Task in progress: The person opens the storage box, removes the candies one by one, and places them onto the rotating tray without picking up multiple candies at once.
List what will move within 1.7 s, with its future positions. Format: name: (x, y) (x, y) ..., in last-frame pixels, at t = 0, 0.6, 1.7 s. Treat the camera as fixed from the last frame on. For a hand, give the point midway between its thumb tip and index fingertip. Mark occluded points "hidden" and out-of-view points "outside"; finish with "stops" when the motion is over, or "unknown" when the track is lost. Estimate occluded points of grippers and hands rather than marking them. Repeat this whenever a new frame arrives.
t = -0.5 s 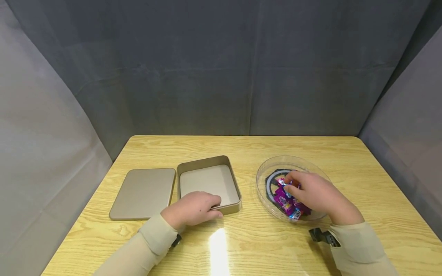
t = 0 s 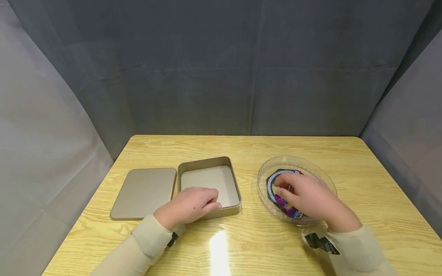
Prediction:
purple wrapped candy: hidden (237, 206) (258, 199)
left hand: (222, 205) (249, 195) (260, 196)
right hand: (280, 188) (249, 205) (261, 198)

